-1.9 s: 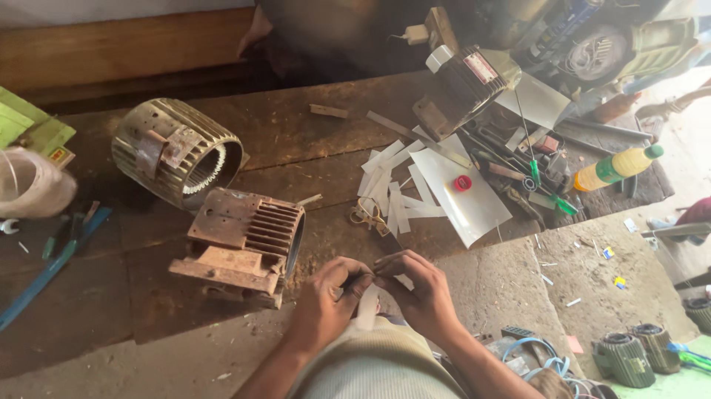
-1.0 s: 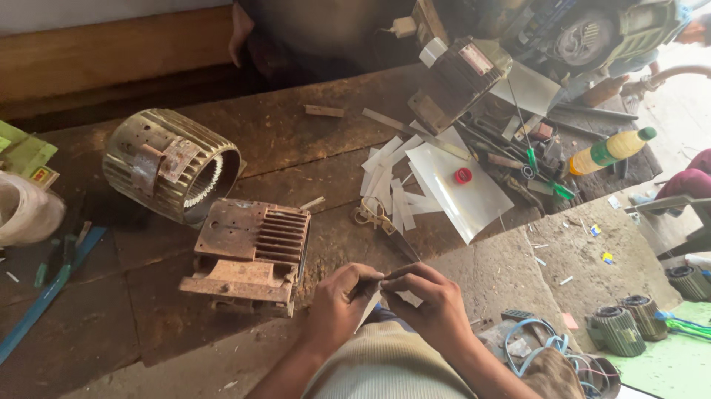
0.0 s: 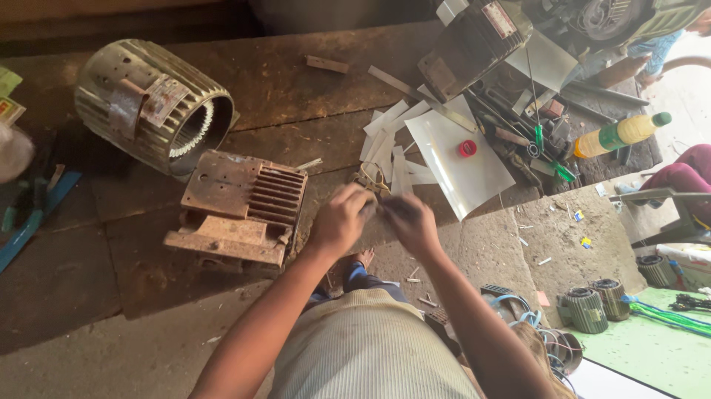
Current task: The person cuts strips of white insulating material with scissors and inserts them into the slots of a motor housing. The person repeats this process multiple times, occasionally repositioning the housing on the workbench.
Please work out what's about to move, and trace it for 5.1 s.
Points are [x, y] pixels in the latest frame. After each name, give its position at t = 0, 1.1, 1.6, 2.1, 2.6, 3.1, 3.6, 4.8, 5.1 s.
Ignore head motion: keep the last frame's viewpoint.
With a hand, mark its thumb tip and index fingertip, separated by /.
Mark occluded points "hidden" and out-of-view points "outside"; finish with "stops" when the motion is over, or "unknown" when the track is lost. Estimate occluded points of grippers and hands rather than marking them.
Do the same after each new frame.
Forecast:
brass-handled scissors: [380, 192] [399, 236] [403, 241] [424, 232] [403, 232] [403, 231] [398, 194] [410, 196] [410, 196]
white insulating strip: [375, 206] [346, 211] [360, 208] [386, 238] [344, 209] [344, 211] [398, 196] hidden hidden
left hand: [370, 211]/[371, 206] [368, 244]/[369, 226] [379, 240]/[387, 236] [383, 218]/[380, 212] [375, 240]/[372, 230] [370, 242]/[370, 228] [367, 202]/[374, 191] [248, 204]/[243, 200] [247, 205]/[245, 202]
right hand: [380, 209]/[381, 201] [385, 228]/[381, 213] [379, 215]/[376, 222] [394, 224]/[396, 216] [383, 223]/[387, 212] [386, 222]/[383, 208] [393, 207]/[401, 180] [296, 226]/[296, 218] [294, 226]/[293, 217]

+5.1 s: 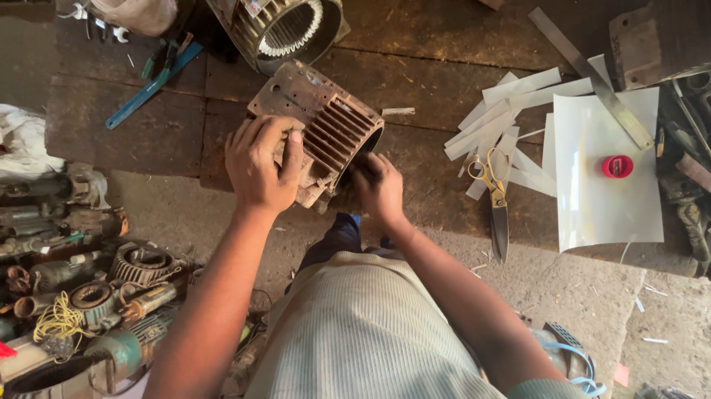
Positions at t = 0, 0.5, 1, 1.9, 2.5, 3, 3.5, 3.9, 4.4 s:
rusty finned motor housing: [314, 131] [315, 132] [314, 132] [344, 141] [393, 155] [391, 160] [387, 157] [376, 154] [311, 135]
left hand: [295, 131]/[298, 127] [294, 133]/[297, 128] [297, 134]/[297, 130] [360, 194]/[359, 152] [286, 156]/[291, 151] [295, 158]/[300, 161] [290, 157]/[293, 162] [269, 156]/[279, 150] [273, 91]/[292, 86]
right hand: [355, 170]/[359, 160] [358, 177]/[360, 167] [353, 174]/[359, 168] [403, 138]/[385, 140] [428, 116]/[419, 116] [430, 117]/[421, 116] [429, 115]/[419, 113] [419, 125]/[409, 121] [407, 166]/[425, 156]

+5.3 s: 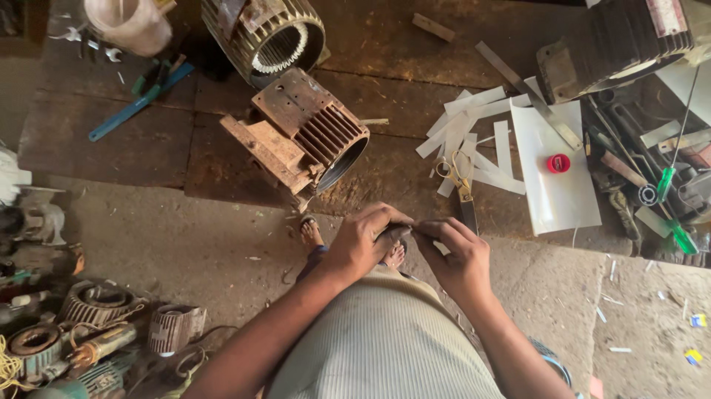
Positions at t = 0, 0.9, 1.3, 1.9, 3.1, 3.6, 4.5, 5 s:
brass-handled scissors: [464, 192] [464, 192] [464, 192] [464, 192] [464, 192] [471, 192] [446, 219] [451, 219]
white insulating strip: [409, 227] [431, 245] [405, 216] [392, 225] [406, 219] [390, 177] stops
left hand: [399, 233]/[406, 221] [425, 224]/[425, 218] [387, 221]/[393, 200] [377, 215]/[384, 205] [400, 209]/[404, 202] [403, 212]/[415, 195] [404, 213]/[414, 200] [418, 184]/[428, 181]
right hand: [417, 238]/[416, 227] [439, 231]/[441, 222] [403, 220]/[411, 214] [394, 232]/[395, 220] [412, 219]/[419, 217] [457, 178]/[466, 164] [428, 200]/[432, 187] [437, 198]/[432, 209]

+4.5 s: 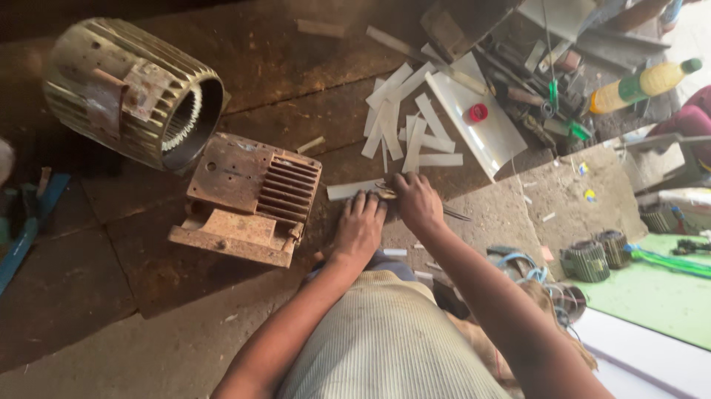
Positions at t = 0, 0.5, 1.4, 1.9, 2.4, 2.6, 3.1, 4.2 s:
brass-handled scissors: [413, 202] [419, 201] [414, 192] [406, 188] [411, 195] [409, 175] hidden [413, 172]
white insulating strip: [354, 190] [351, 192] [346, 195] [351, 193] [350, 192] [345, 201] [400, 195] hidden
left hand: [380, 216]/[381, 200] [384, 187]/[390, 181] [386, 192]/[383, 194] [376, 223]/[378, 202] [382, 214]/[380, 205] [386, 208]/[391, 199] [390, 189]/[390, 175] [268, 177]/[256, 184]
right hand: [393, 194]/[390, 180] [402, 190]/[400, 199] [400, 187]/[409, 181] [384, 196]/[385, 186] [392, 201]/[384, 177] [399, 167]/[401, 148] [394, 203]/[400, 177] [301, 217]/[299, 209]

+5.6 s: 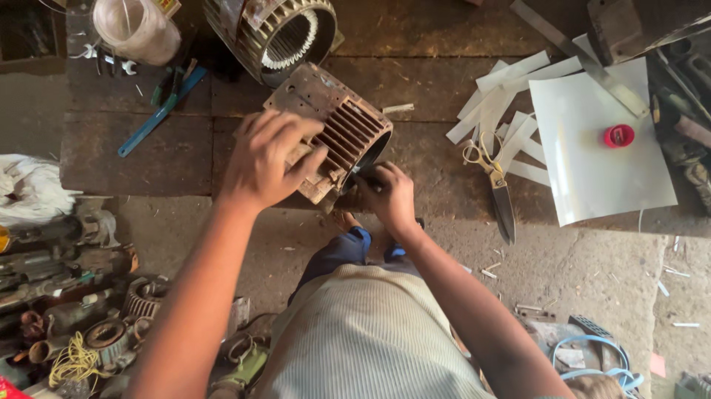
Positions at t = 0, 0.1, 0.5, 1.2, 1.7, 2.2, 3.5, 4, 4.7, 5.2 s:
rusty finned motor housing: [324, 132] [324, 132] [332, 143] [381, 164] [385, 170] [364, 173] [304, 139] stops
white insulating strip: hidden hidden hidden hidden hidden hidden [406, 217] [437, 232] [392, 230] [382, 250]
left hand: [322, 152]/[313, 131] [312, 185]/[306, 144] [338, 212]/[322, 159] [287, 158]/[292, 152] [298, 160]/[300, 160] [292, 163]/[296, 156] [312, 167]/[301, 155] [410, 224]/[418, 210] [402, 212]/[402, 203] [379, 223]/[381, 216]
right hand: [356, 177]/[360, 169] [357, 176]/[361, 167] [392, 148]/[366, 155] [416, 137]/[405, 131] [420, 132]/[414, 131] [395, 166]/[391, 163] [444, 199]/[444, 184] [428, 239]/[426, 223] [417, 218]/[423, 209] [402, 236]/[399, 224]

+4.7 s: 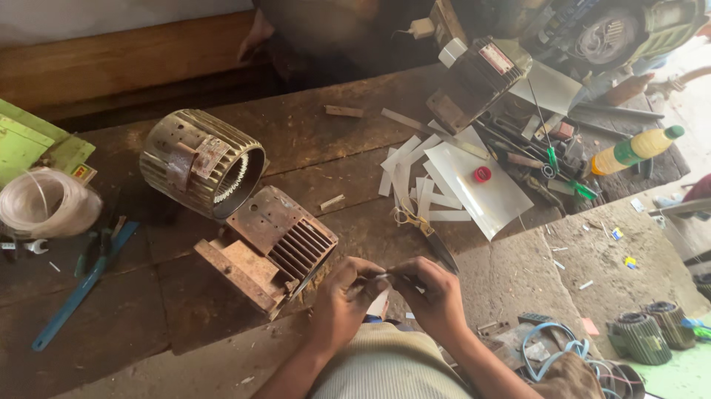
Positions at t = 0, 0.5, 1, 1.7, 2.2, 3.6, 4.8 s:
brass-handled scissors: [425, 228] [425, 228] [425, 228] [425, 228] [425, 228] [424, 232] [419, 263]
white insulating strip: [379, 298] [379, 318] [383, 300] [363, 300] [357, 303] [354, 242] [361, 239]
left hand: [382, 280]/[378, 273] [369, 296]/[367, 290] [369, 309]/[366, 282] [360, 295]/[363, 286] [355, 296]/[360, 287] [390, 251]/[387, 250] [378, 266]/[383, 250]
right hand: [392, 281]/[394, 271] [389, 299]/[384, 290] [378, 300]/[382, 290] [374, 311]/[372, 299] [370, 310]/[366, 297] [414, 225]/[408, 201] [400, 259]/[393, 243]

